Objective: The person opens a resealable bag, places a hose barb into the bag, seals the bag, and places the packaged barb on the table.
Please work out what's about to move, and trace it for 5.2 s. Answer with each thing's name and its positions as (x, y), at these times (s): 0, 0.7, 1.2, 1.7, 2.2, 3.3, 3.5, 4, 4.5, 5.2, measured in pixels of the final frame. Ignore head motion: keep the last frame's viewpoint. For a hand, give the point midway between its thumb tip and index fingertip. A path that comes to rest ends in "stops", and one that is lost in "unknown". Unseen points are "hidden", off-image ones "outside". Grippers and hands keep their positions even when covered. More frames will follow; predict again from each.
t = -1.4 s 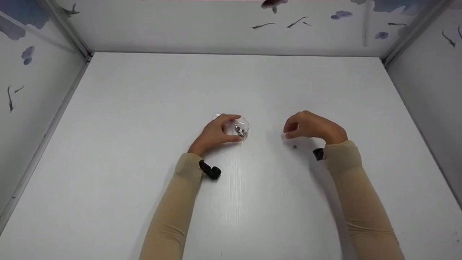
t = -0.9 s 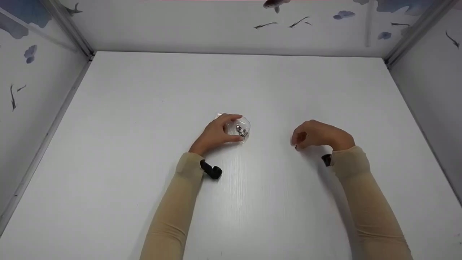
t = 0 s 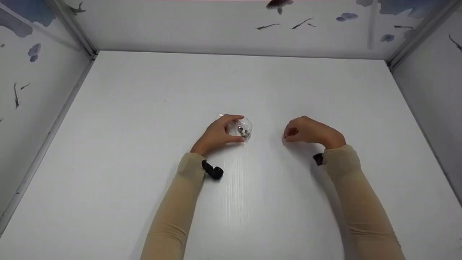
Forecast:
clear resealable bag with metal fittings: (240, 129) (240, 129) (239, 129) (239, 129) (239, 132) (235, 137) (239, 135) (251, 127) (255, 124) (256, 122)
small metal hose barb: (284, 139) (259, 127) (248, 125) hidden hidden hidden hidden hidden hidden hidden
left hand: (247, 129) (247, 129) (247, 129) (247, 129) (244, 117) (245, 120) (243, 117) (244, 109) stops
right hand: (288, 142) (263, 129) (252, 127) (251, 128) (253, 138) (256, 141) (260, 135) (272, 115) (276, 109) (276, 107)

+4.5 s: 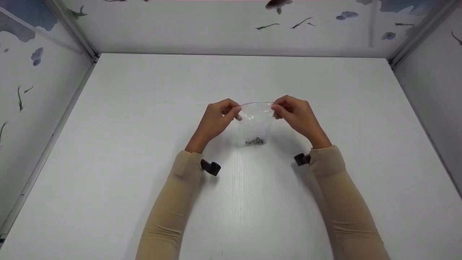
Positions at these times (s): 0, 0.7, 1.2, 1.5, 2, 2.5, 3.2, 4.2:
left hand: (245, 111) (243, 109) (245, 110) (247, 112) (248, 113) (251, 115) (254, 116) (256, 117)
right hand: (275, 110) (276, 108) (275, 109) (273, 111) (271, 112) (268, 117) (263, 118) (260, 118)

